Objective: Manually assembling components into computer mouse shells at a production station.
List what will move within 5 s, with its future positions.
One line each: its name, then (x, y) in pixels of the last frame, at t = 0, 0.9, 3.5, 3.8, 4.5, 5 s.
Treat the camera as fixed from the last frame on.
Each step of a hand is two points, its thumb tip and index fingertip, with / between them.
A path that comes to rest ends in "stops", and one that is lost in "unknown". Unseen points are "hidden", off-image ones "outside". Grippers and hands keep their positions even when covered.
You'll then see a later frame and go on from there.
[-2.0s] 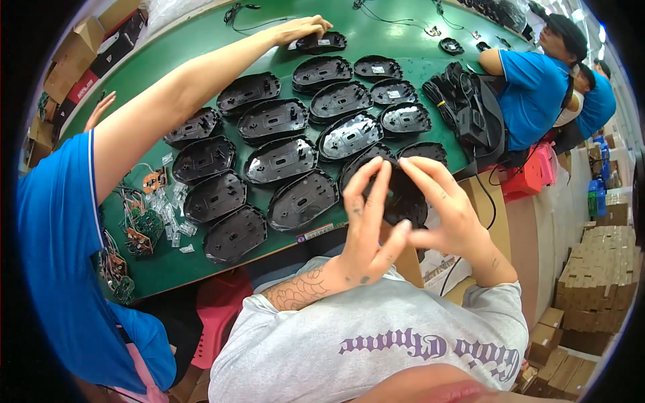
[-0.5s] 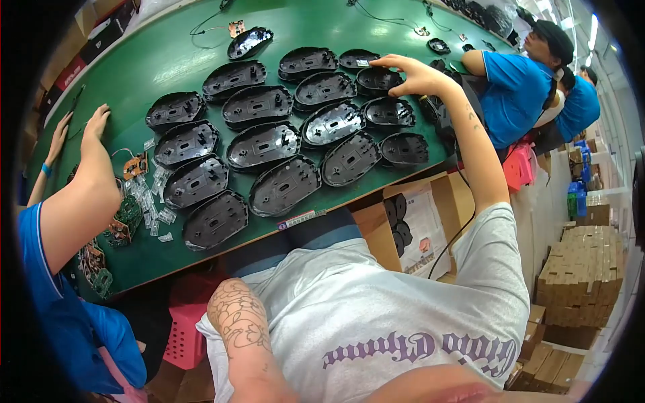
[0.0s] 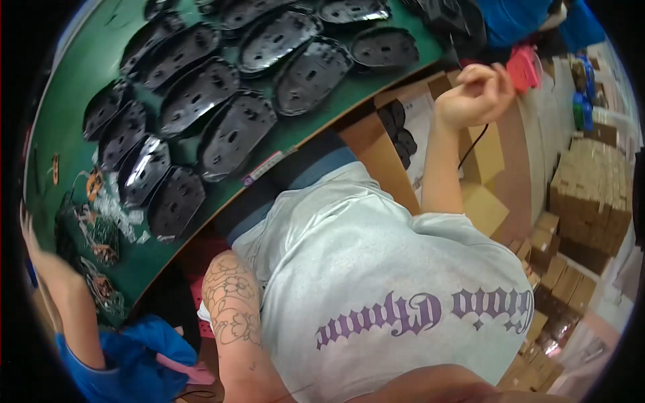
black mouse bottom shell: hidden (393, 112) (298, 176) (281, 217) (308, 179) (300, 197)
black mouse bottom shell: hidden hidden (330, 168) (309, 200) (310, 187) (315, 200)
left hand: (79, 167)/(62, 151) (313, 187)/(332, 162) (65, 254)/(68, 248) (292, 194)/(328, 176) (300, 149)/(328, 154) (296, 142)/(335, 151)
right hand: (498, 83)/(492, 64) (384, 115)/(395, 112) (382, 176)/(376, 135) (349, 228)/(355, 162) (332, 211)/(307, 199) (340, 195)/(329, 193)

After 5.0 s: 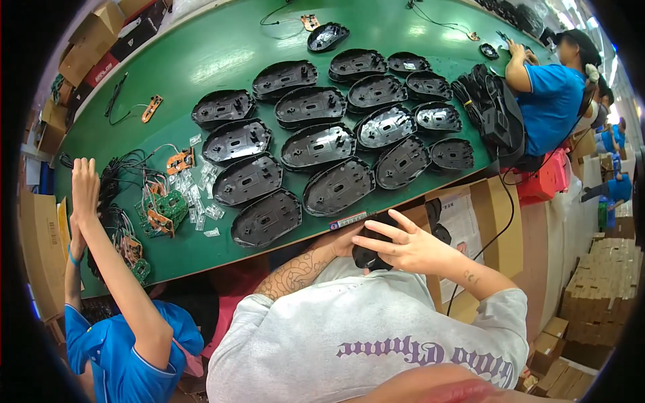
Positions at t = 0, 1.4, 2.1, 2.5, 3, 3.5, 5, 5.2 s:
black mouse bottom shell: (375, 245) (412, 61) stops
black mouse bottom shell: (367, 259) (339, 294) (166, 301) (153, 268) (156, 238) (166, 227) (185, 99) (188, 96)
clear plastic lens: hidden hidden hidden (187, 122) (171, 144) (188, 193) (187, 98) (190, 95)
left hand: (367, 208)/(394, 224) (356, 312)/(373, 267) (174, 291)/(166, 241) (162, 262)/(166, 226) (161, 227)/(162, 203) (173, 209)/(172, 180) (173, 98)/(173, 94) (175, 99)/(172, 96)
right hand: (393, 258)/(385, 254) (426, 52)/(417, 28) (204, 124)/(202, 118) (191, 121)/(188, 115) (174, 140)/(164, 133) (196, 182)/(189, 170) (485, 160)/(471, 156) (492, 174)/(478, 173)

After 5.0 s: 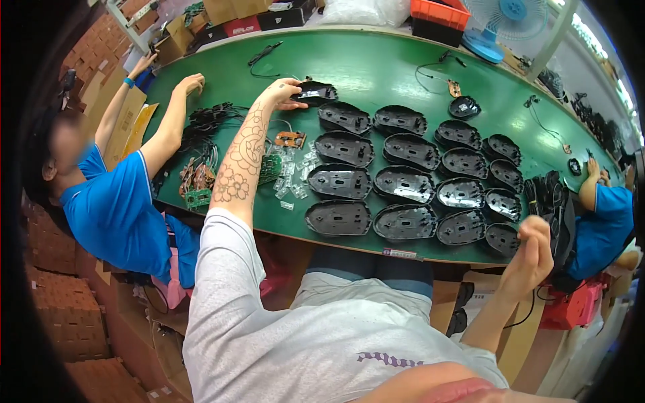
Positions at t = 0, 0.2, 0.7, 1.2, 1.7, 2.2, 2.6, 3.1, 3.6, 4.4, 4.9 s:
handful of clear plastic lenses: (287, 185) (287, 185) (287, 185) (287, 185) (287, 185) (287, 185) (295, 178) (282, 162) (264, 156) (364, 270) hidden
left hand: (302, 87)/(302, 85) (303, 89)/(300, 85) (296, 95)/(292, 90) (293, 128)/(295, 118) (276, 169)/(279, 154) (298, 175)/(297, 155) (300, 185)/(299, 169) (296, 160)/(291, 159) (272, 140)/(277, 135) (372, 248)/(395, 249) (362, 267)/(374, 283)
right hand: (525, 240)/(515, 234) (528, 261)/(517, 257) (492, 267)/(483, 265) (469, 270)/(459, 268) (446, 261)/(437, 259) (442, 262)/(432, 260) (429, 259)/(421, 258) (424, 265)/(416, 262) (425, 261)/(417, 257) (396, 269)/(397, 254) (371, 279)/(371, 264)

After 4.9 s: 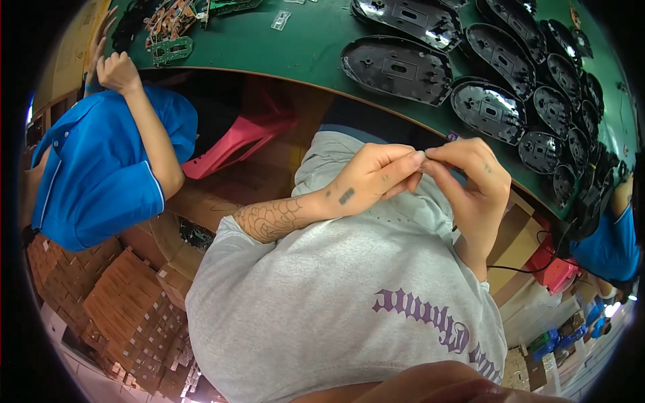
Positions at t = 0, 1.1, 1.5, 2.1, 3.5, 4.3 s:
clear plastic lens: (422, 156) (481, 109) (497, 116) (399, 69) (391, 67) (391, 67)
clear plastic lens: hidden hidden hidden hidden (465, 153) (477, 143)
left hand: (417, 155)/(425, 180) outside outside outside (455, 161)/(466, 142) (453, 170)/(467, 175)
right hand: (424, 176)/(432, 156) (471, 118)/(490, 99) (488, 125)/(509, 116) (416, 78)/(421, 66) (459, 160)/(481, 136) (480, 158)/(494, 149)

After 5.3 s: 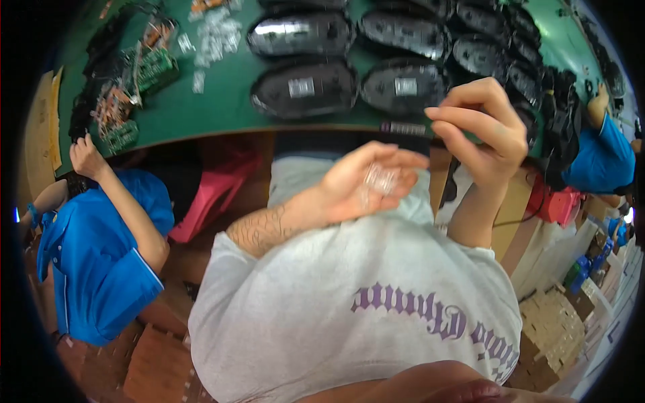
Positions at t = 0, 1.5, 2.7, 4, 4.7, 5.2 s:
handful of clear plastic lenses: (381, 181) (413, 187) (410, 188) (427, 179) (430, 179) (424, 181)
clear plastic lens: hidden (444, 173) (486, 105) stops
clear plastic lens: hidden hidden hidden (438, 169) (447, 164) (523, 127)
left hand: (390, 147)/(427, 161) (435, 157)/(460, 151) (433, 166)/(457, 152) (443, 137)/(471, 139) (445, 138)/(471, 137) (444, 147)/(471, 149)
right hand: (425, 140)/(430, 117) (449, 188)/(460, 179) (491, 111)/(493, 104) (443, 182)/(454, 163) (454, 170)/(462, 161) (528, 133)/(531, 128)

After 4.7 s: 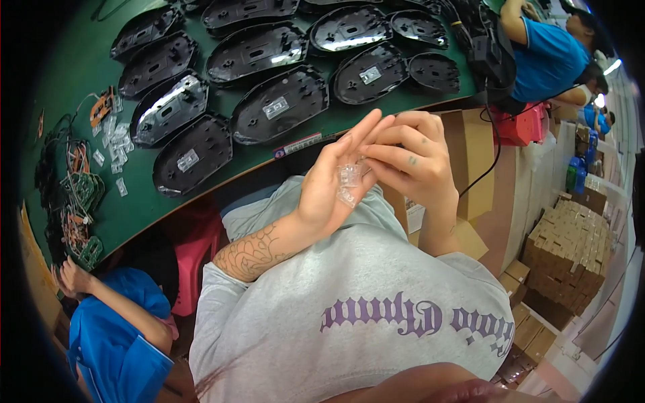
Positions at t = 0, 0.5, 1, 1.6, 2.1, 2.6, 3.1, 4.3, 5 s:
handful of clear plastic lenses: (350, 181) (345, 185) (341, 182) (352, 179) (357, 181) (361, 190) (352, 196) (312, 166) hidden
clear plastic lens: (361, 158) (440, 74) stops
clear plastic lens: hidden hidden hidden hidden hidden (375, 172) (393, 145) (411, 30) (413, 32)
left hand: (344, 135)/(380, 116) (349, 143)/(386, 128) (344, 142)/(382, 128) (355, 128)/(398, 113) (363, 133)/(396, 132) (371, 141)/(405, 156) (366, 148)/(399, 162) (311, 131)/(331, 134) (331, 127)/(358, 132)
right hand: (373, 159)/(373, 148) (450, 78)/(450, 71) (441, 78)/(440, 67) (376, 180)/(373, 163) (381, 179)/(380, 168) (395, 197)/(388, 186) (407, 161)/(406, 150) (419, 33)/(419, 28) (343, 191)/(339, 179)

